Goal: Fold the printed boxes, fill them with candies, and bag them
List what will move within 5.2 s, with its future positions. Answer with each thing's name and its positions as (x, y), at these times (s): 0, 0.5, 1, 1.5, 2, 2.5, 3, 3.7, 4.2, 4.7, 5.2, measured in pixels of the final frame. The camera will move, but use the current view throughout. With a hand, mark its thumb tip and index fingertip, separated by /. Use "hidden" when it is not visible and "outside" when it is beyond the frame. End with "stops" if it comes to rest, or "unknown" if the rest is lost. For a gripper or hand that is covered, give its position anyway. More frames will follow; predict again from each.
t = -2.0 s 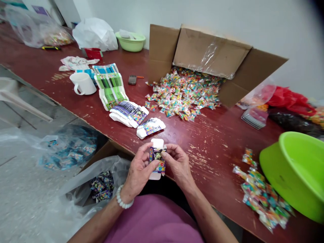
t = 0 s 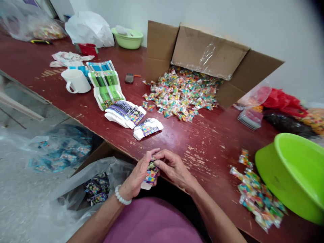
purple printed candy box: (151, 173) (150, 170) (149, 155) (158, 173) (152, 173) (152, 173) (152, 173) (137, 171) hidden hidden hidden
purple printed candy box: (148, 128) (148, 128) (148, 128) (148, 128) (148, 128) (148, 128) (148, 128) (148, 128) (148, 127) (147, 169) (148, 172)
colorful wrapped candy: hidden (179, 118) (175, 141) (162, 158) hidden hidden hidden hidden hidden hidden hidden
left hand: (151, 152)/(159, 150) (153, 163)/(151, 153) (148, 151)/(141, 148) (163, 175)/(163, 162) (153, 156)/(161, 163) (153, 153)/(161, 160) (149, 149)/(163, 153) (139, 154)/(145, 150) (99, 165)/(101, 159) (144, 166)/(156, 163) (159, 173)/(160, 173)
right hand: (158, 160)/(154, 160) (179, 122)/(178, 120) (182, 141)/(180, 148) (165, 157)/(164, 160) (161, 160)/(159, 163) (160, 158)/(159, 161) (156, 160)/(160, 162) (136, 193)/(141, 155) (157, 126)/(162, 128) (159, 150)/(160, 152) (156, 163)/(155, 161)

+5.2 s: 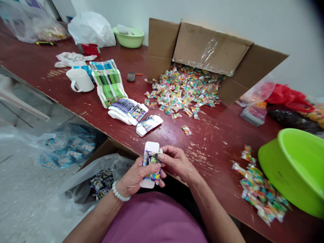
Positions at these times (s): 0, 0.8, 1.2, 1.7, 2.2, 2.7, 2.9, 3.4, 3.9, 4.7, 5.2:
purple printed candy box: (151, 165) (156, 164) (154, 164) (154, 165) (153, 169) (148, 158) (146, 151) (152, 158) (152, 163) (150, 167) (151, 167)
colorful wrapped candy: (186, 130) (186, 130) (186, 130) (186, 130) (186, 130) (184, 130) (173, 140) (165, 157) hidden hidden hidden
left hand: (162, 166)/(163, 167) (156, 159)/(155, 151) (155, 155)/(156, 151) (151, 149)/(161, 167) (155, 153)/(161, 150) (153, 156)/(148, 145) (149, 148)/(145, 141) (153, 159)/(147, 152) (157, 159)/(161, 153) (151, 147)/(161, 154) (152, 148)/(162, 152)
right hand: (159, 157)/(157, 155) (161, 149)/(162, 151) (161, 150)/(160, 152) (157, 152)/(159, 154) (159, 159)/(158, 161) (183, 130)/(186, 132) (174, 140)/(174, 141) (165, 155)/(164, 150) (167, 149)/(163, 146) (158, 157)/(157, 159) (156, 158)/(154, 159)

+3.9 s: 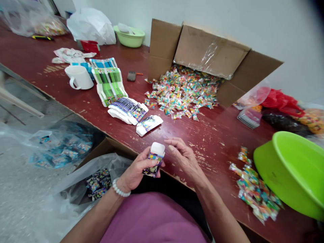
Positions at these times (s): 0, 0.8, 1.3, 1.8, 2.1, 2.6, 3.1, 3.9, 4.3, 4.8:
purple printed candy box: (149, 124) (149, 124) (149, 124) (149, 124) (149, 124) (162, 127) (159, 170) (157, 156) (156, 170) (151, 177)
left hand: (158, 158)/(162, 153) (152, 147)/(161, 154) (153, 147)/(162, 152) unknown
right hand: (168, 148)/(164, 145) (159, 156)/(157, 159) (157, 158)/(155, 158) (161, 129)/(163, 127) (159, 121)/(162, 123) (176, 127)/(177, 131) (168, 148)/(166, 150) (162, 150)/(163, 143) (166, 157)/(168, 153) (164, 163)/(163, 162)

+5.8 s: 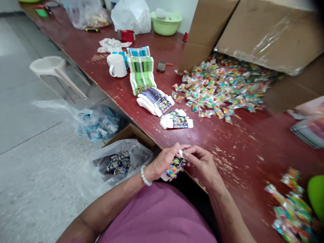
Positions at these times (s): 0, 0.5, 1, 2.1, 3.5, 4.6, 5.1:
purple printed candy box: (175, 167) (175, 167) (174, 164) (171, 161) (183, 160) (173, 160) (172, 159)
colorful wrapped candy: hidden hidden hidden (202, 111) (195, 144) hidden hidden
left hand: (180, 144)/(190, 147) (182, 143)/(195, 151) (185, 145)/(194, 150) (179, 153)/(177, 147) (190, 169)/(192, 154) (176, 141)/(184, 149) (177, 142)/(183, 144)
right hand: (184, 154)/(185, 158) (182, 156)/(185, 160) (183, 154)/(183, 158) (201, 117)/(200, 110) (200, 142)/(195, 138) unknown

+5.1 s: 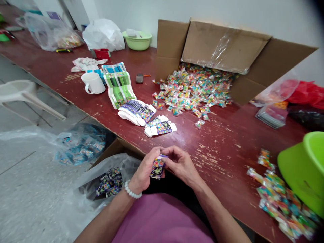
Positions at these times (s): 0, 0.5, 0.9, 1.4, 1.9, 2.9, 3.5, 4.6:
purple printed candy box: (157, 167) (157, 167) (155, 168) (118, 171) hidden hidden hidden hidden
purple printed candy box: (164, 128) (164, 128) (164, 128) (164, 128) (164, 127) (160, 160) (164, 157) (158, 166)
left hand: (160, 149)/(167, 149) (159, 148)/(169, 150) (156, 153)/(165, 148) (120, 161)/(121, 158) (138, 145)/(138, 138) (170, 161)/(168, 163) (162, 157)/(158, 142) (156, 145)/(167, 148)
right hand: (161, 158)/(163, 157) (162, 156)/(163, 159) (156, 170)/(157, 160) (178, 132)/(180, 127) (174, 125)/(177, 129) (167, 153)/(166, 157) (169, 149)/(169, 145) (164, 152)/(163, 154)

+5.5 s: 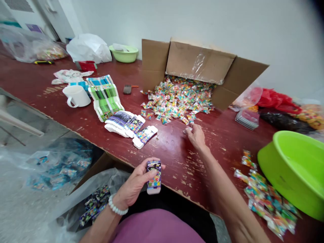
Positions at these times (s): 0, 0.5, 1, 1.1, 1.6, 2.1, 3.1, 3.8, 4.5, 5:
purple printed candy box: (154, 176) (149, 166) (157, 180) (156, 179) (155, 178) (153, 181) (149, 183) (127, 184) hidden hidden
colorful wrapped candy: (188, 130) (176, 145) (163, 171) (162, 173) hidden hidden hidden hidden hidden hidden
left hand: (158, 169)/(158, 160) (148, 160)/(141, 156) (161, 188)/(163, 173) (162, 188)/(163, 173) (155, 190)/(162, 174) (152, 165)/(162, 171) (147, 160)/(159, 162) (128, 169)/(134, 165) (133, 152)/(130, 140) (147, 143)/(141, 133)
right hand: (185, 130)/(186, 127) (176, 144)/(177, 141) (166, 167)/(159, 166) (167, 168)/(159, 167) (168, 173)/(162, 176) (158, 167)/(158, 168) (153, 170)/(153, 173) (149, 158)/(149, 152) (152, 133)/(154, 129) (159, 138)/(159, 132)

